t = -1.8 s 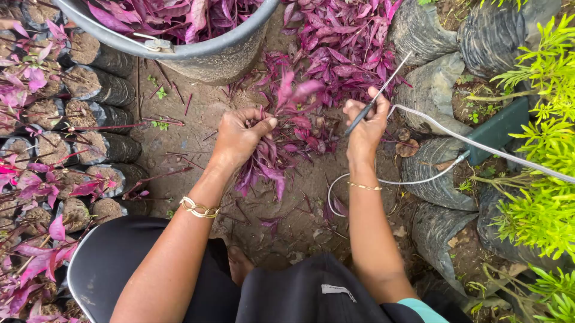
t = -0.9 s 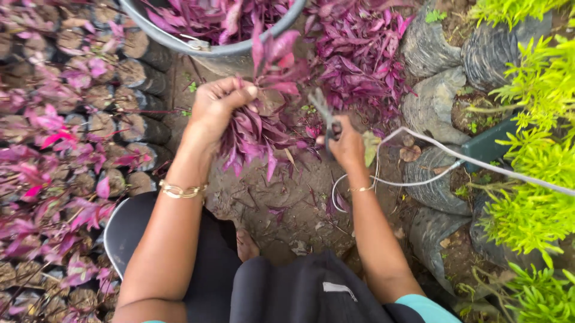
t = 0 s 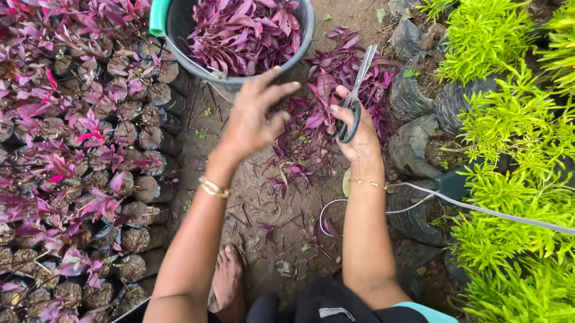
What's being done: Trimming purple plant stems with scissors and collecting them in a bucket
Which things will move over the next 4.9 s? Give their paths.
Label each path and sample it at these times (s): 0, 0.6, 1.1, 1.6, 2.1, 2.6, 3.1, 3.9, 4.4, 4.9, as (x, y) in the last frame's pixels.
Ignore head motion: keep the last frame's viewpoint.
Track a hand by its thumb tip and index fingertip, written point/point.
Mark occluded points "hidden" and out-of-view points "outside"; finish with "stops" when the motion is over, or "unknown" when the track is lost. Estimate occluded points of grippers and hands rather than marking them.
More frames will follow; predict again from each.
metal scissors with dark handles: (354, 95) (329, 113) (355, 97) (318, 109) (311, 107) (312, 105) (310, 107) (324, 100) (301, 134) (277, 134)
bunch of purple cuttings: (322, 103) (299, 135) (302, 125) (286, 138) (262, 118) (263, 111) (265, 110) (275, 133) (269, 133) (256, 126)
left hand: (287, 113)/(297, 87) (310, 125)/(311, 120) (305, 112)/(304, 105) (281, 116)/(276, 113) (241, 98)/(237, 98) (241, 97)/(238, 97) (243, 97)/(240, 96) (287, 125)/(289, 124) (280, 118)/(283, 116) (255, 94)/(255, 97)
right hand: (331, 111)/(339, 90) (316, 121)/(316, 109) (347, 108)/(342, 88) (299, 133)/(305, 105) (292, 129)/(297, 105) (293, 122)/(300, 104) (290, 123)/(299, 105) (301, 120)/(312, 97) (294, 150)/(292, 134) (278, 143)/(280, 129)

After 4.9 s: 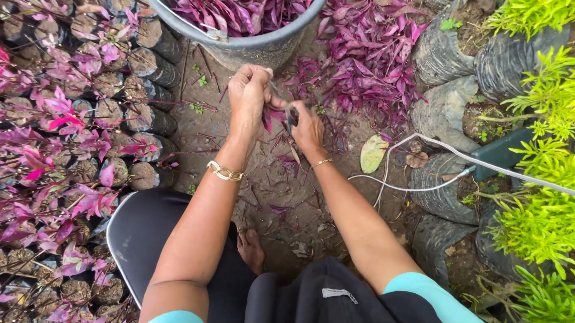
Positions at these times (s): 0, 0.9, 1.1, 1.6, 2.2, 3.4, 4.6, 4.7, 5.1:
metal scissors with dark handles: (287, 112) (336, 104) (331, 113) (327, 120) (368, 77) (365, 89) (301, 133) (292, 137) (336, 119)
bunch of purple cuttings: (270, 111) (305, 125) (300, 127) (299, 127) (278, 119) (308, 126) (266, 92) (266, 90) (263, 106)
left hand: (267, 72)/(268, 76) (309, 99)/(308, 88) (312, 100)/(308, 97) (313, 103)/(307, 105) (290, 81)/(282, 88) (324, 121)/(326, 107) (276, 85)/(275, 80) (274, 85)/(273, 79) (252, 68)/(260, 89)
right hand: (288, 122)/(291, 106) (320, 130)/(327, 95) (319, 143)/(319, 106) (318, 147)/(317, 119) (365, 94)/(370, 81) (337, 113)/(360, 74) (302, 144)/(302, 137) (307, 151)/(302, 134) (319, 138)/(325, 111)

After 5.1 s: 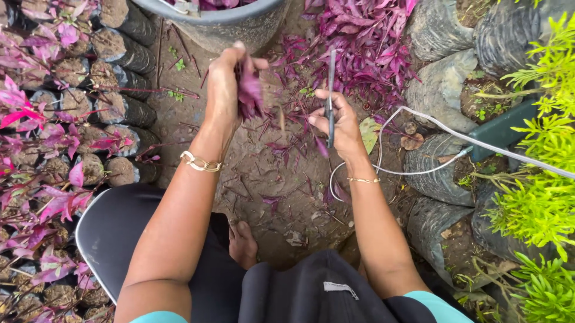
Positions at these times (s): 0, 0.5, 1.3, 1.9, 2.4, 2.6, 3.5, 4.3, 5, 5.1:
metal scissors with dark handles: (331, 100) (354, 80) (387, 63) (337, 118) (322, 110) (318, 87) (323, 87) (355, 70) (362, 77) (355, 63)
bunch of purple cuttings: (249, 90) (293, 126) (293, 125) (285, 118) (278, 114) (253, 88) (276, 119) (281, 131) (274, 113) (265, 106)
left hand: (234, 46)/(244, 70) (312, 100)/(312, 90) (309, 102)/(310, 101) (296, 92)/(298, 89) (291, 92)/(296, 88) (256, 55)/(262, 52) (296, 77)/(297, 72) (300, 96)/(301, 95) (281, 82)/(284, 81) (262, 72)/(267, 70)
right hand: (313, 122)/(318, 93) (319, 103)/(337, 75) (345, 82)/(367, 50) (338, 148)/(322, 116) (317, 135)/(312, 113) (302, 108)/(307, 89) (295, 112)/(304, 84) (326, 89)/(338, 62) (336, 91)/(346, 76) (335, 77)/(349, 61)

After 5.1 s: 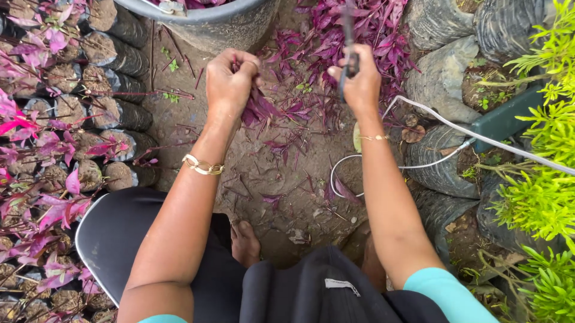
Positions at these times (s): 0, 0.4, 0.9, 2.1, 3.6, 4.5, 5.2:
metal scissors with dark handles: (349, 56) (294, 101) (358, 74) (331, 101) (340, 82) (346, 97) (329, 101)
bunch of purple cuttings: (258, 103) (251, 108) (280, 110) (281, 131) (243, 145) (284, 131) (257, 117)
left hand: (253, 69)/(258, 67) (258, 62)/(251, 70) (285, 75)/(283, 80) (301, 96)/(304, 89) (273, 138)/(268, 141) (300, 105)/(305, 100) (270, 75)/(269, 79)
right hand: (328, 71)/(342, 54) (300, 103)/(299, 98) (330, 90)/(347, 66) (323, 116)/(317, 92) (322, 103)/(343, 81) (325, 111)/(341, 91) (307, 112)/(329, 77)

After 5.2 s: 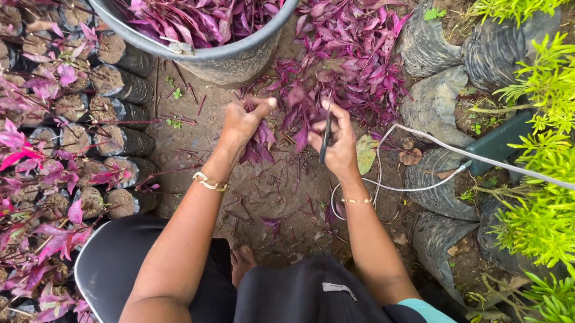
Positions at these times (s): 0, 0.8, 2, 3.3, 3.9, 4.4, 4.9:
metal scissors with dark handles: (327, 126) (334, 122) (365, 95) (330, 138) (342, 84) (347, 112) (331, 124)
bunch of purple cuttings: (258, 141) (279, 144) (277, 151) (276, 158) (261, 165) (281, 150) (290, 144)
left hand: (271, 102)/(270, 105) (297, 109)/(298, 108) (300, 120)/(295, 124) (299, 127)/(301, 123) (279, 131)/(272, 128) (301, 111)/(299, 108) (301, 114)/(304, 111)
right hand: (306, 136)/(327, 104) (322, 146)/(319, 117) (358, 114)/(367, 97) (324, 157)/(320, 138) (325, 95)/(342, 81) (320, 127)/(336, 99) (315, 147)/(319, 113)

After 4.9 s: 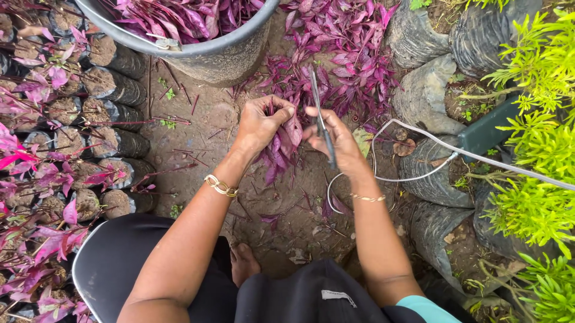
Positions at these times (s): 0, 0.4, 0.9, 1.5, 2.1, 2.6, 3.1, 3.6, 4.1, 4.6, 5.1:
metal scissors with dark handles: (321, 120) (323, 138) (336, 74) (325, 60) (342, 89) (329, 107) (339, 118) (327, 114) (322, 137) (317, 73) (328, 104)
bunch of purple cuttings: (281, 142) (281, 145) (278, 141) (258, 152) (268, 156) (286, 148) (281, 135) (289, 142) (277, 147) (257, 144) (258, 143)
left hand: (291, 112)/(293, 108) (292, 118)/(297, 115) (282, 107)/(288, 112) (271, 129)/(275, 117) (287, 133)/(288, 128) (300, 124)/(302, 117) (287, 103)/(286, 102) (294, 106)/(293, 104) (292, 117)/(294, 114) (273, 126)/(261, 128) (272, 107)/(271, 103)
right hand: (306, 144)/(309, 110) (317, 159)/(308, 133) (332, 88)/(337, 75) (329, 81)/(332, 56) (325, 102)/(330, 91) (307, 114)/(310, 110) (320, 124)/(331, 108) (307, 130)/(316, 106) (315, 161)/(307, 134) (298, 84)/(314, 66) (303, 117)/(334, 79)

